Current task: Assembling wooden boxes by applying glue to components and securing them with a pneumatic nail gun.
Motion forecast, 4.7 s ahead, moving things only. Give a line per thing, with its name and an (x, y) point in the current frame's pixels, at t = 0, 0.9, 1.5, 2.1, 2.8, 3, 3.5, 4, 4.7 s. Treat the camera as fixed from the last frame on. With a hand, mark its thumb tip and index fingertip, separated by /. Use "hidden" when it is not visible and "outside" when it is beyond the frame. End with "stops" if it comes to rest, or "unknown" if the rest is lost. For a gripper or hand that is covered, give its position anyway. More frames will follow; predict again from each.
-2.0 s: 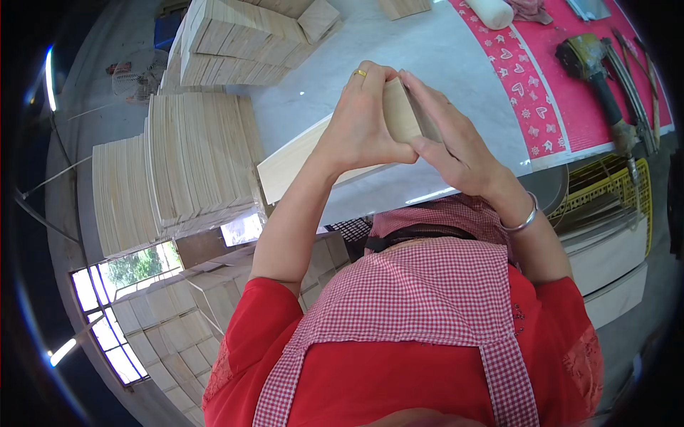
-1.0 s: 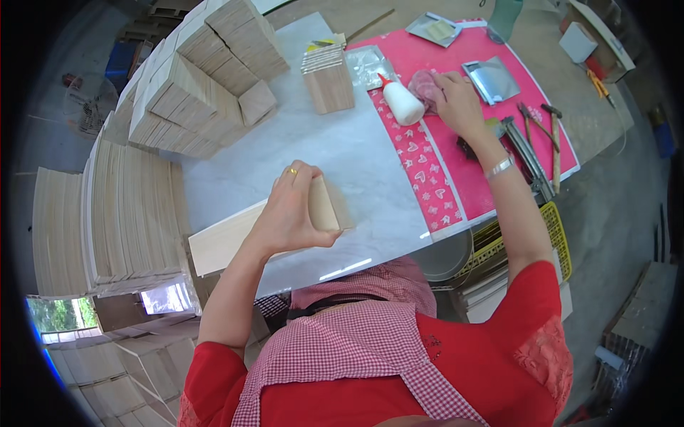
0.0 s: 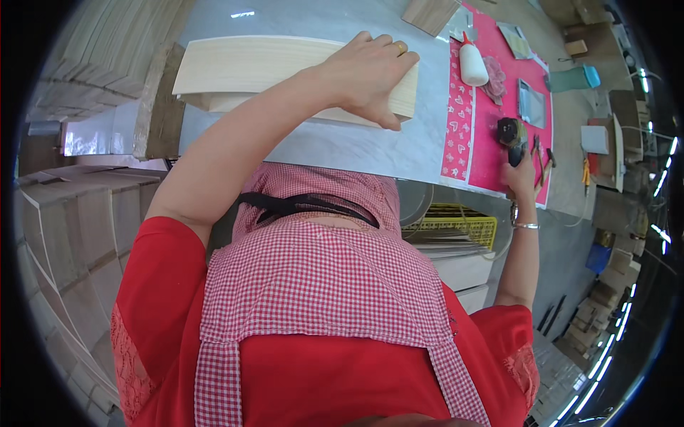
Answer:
rectangular wooden box frame: (294, 73) (292, 73) (291, 75) (292, 77) (292, 75) (292, 73) (291, 74) (283, 73) (396, 94)
pneumatic nail gun: (514, 142) (498, 120) (507, 122) (494, 121) (496, 88) (492, 74) (490, 69) (506, 75) (554, 123)
left hand: (391, 118)/(409, 60) (395, 117)/(402, 65) (397, 113)/(410, 64) (400, 113)/(411, 63) (402, 115)/(407, 65) (403, 115)/(399, 68) (403, 116)/(399, 71) (400, 137)/(401, 94) (412, 137)/(410, 95)
right hand: (508, 155)/(522, 149) (487, 155)/(495, 124) (498, 155)/(506, 126) (489, 156)/(494, 121) (488, 123)/(498, 98) (486, 103)/(494, 83) (483, 96)/(491, 75) (494, 106)/(501, 83) (545, 152)/(553, 141)

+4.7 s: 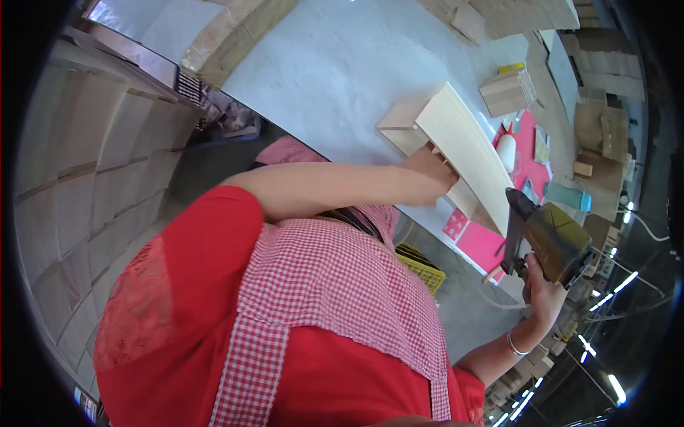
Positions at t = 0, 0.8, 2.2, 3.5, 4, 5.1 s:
pneumatic nail gun: (547, 240) (536, 177) (531, 160) (536, 131) (534, 128) (539, 124)
left hand: (438, 193)/(455, 160) (452, 94)/(438, 102) (419, 147)/(452, 99) (449, 102)/(448, 108) (444, 111)/(454, 97) unknown
right hand: (532, 257)/(540, 251) (517, 203)/(534, 180) (509, 192)/(524, 158) (514, 159)/(527, 138) (513, 157)/(524, 137) (520, 152)/(531, 133)

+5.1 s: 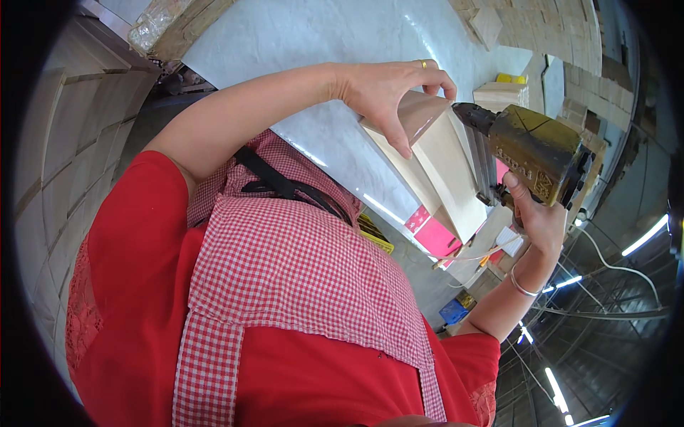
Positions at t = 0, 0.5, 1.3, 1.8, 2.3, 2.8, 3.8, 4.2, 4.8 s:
rectangular wooden box frame: hidden (431, 168) (431, 171) (431, 173) (429, 158) (403, 110) (446, 148) (404, 129) (394, 122)
pneumatic nail gun: (530, 153) (528, 150) (503, 191) (502, 188) (532, 218) (459, 212) (467, 237) stops
right hand: (504, 178)/(519, 158) (501, 175)/(513, 158) (475, 226)/(497, 197) (475, 225)/(495, 195) (513, 232)/(522, 232) (445, 229)/(464, 224) (475, 236)/(464, 201) (475, 197)/(447, 172) (467, 187)/(441, 165)

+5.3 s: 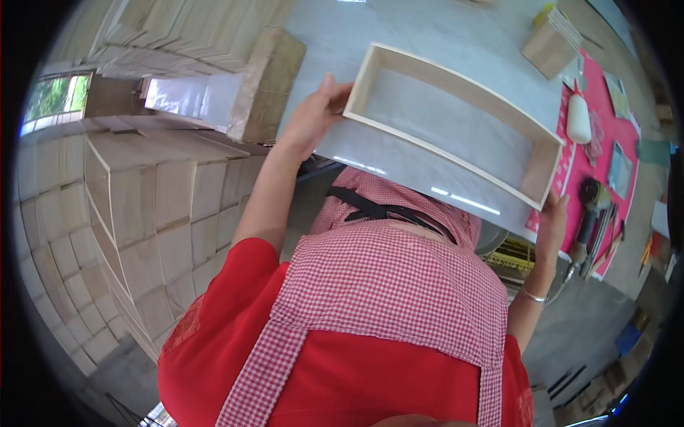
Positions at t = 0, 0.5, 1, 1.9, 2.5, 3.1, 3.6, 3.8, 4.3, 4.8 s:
rectangular wooden box frame: (454, 123) (461, 111) (456, 113) (455, 97) (459, 97) (462, 114) (458, 103) stops
white glue bottle with red nozzle: (578, 117) (578, 117) (578, 117) (578, 117) (578, 117) (578, 117) (578, 117) (578, 117) (574, 114) (622, 130)
left hand: (325, 72)/(356, 85) (299, 64)/(346, 69) (332, 44)/(352, 67) (347, 46)/(362, 52) (351, 76)/(363, 67) (332, 25)/(364, 28) (350, 25)/(373, 33) (353, 27)/(372, 35) (391, 56)/(382, 26) (455, 159)/(473, 130)
right hand: (562, 195)/(540, 181) (599, 212)/(568, 173) (590, 171)/(563, 160) (568, 127)/(555, 130) (564, 158)/(547, 153) (593, 155)/(574, 145) (572, 121)/(553, 131) (562, 119)/(549, 128) (576, 113)/(587, 114) (620, 132)/(626, 135)

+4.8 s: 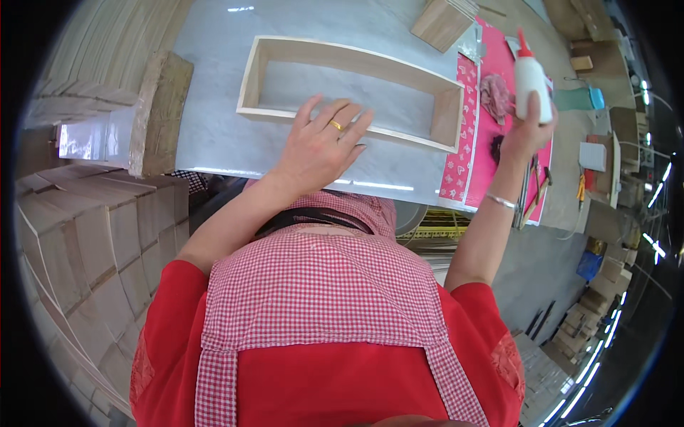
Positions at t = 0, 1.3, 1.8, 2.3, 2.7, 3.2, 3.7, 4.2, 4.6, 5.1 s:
white glue bottle with red nozzle: (531, 88) (315, 82) (322, 46) (367, 54) (420, 75) (479, 111) (505, 132) (506, 152) (503, 180) (464, 175)
left hand: (355, 149)/(368, 117) (365, 167)/(384, 146) (365, 161)/(383, 138) (360, 160)/(380, 135) (359, 161)/(378, 138) (360, 165)/(375, 138) unknown
right hand: (529, 90)/(537, 92) (329, 101)/(345, 52) (329, 62)/(351, 21) (370, 69)/(399, 34) (419, 90)/(450, 60) (473, 119)/(503, 103) (498, 136)/(525, 127) (499, 155)/(527, 146) (497, 183)/(526, 172) (460, 184)/(496, 164)

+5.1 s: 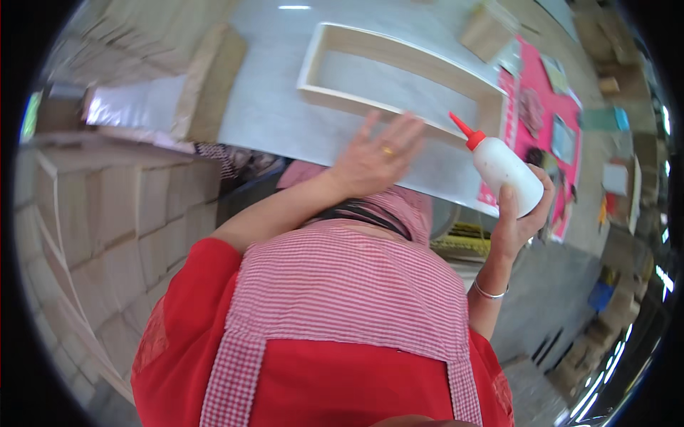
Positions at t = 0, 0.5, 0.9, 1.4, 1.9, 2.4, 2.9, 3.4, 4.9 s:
white glue bottle with red nozzle: (506, 174) (376, 111) (421, 128) (486, 170) (523, 204) (532, 188) (513, 94) (517, 99) (517, 99)
thin rectangular wooden panel: hidden hidden hidden hidden hidden hidden (506, 319) (460, 324) (384, 71)
left hand: (404, 168)/(422, 141) (402, 175)/(412, 160) (404, 176)/(418, 157) (402, 176)/(417, 153) (397, 176)/(409, 152) (396, 171)/(409, 147) (378, 175)/(391, 152) (387, 165)/(401, 141) (309, 97)/(301, 80)
right hand: (501, 184)/(533, 168) (375, 127)/(404, 88) (417, 141)/(452, 109) (480, 178)/(512, 160) (516, 208)/(544, 201) (527, 190)/(551, 188) (503, 94)/(516, 100) (479, 315)/(480, 334) (459, 126)/(459, 51)

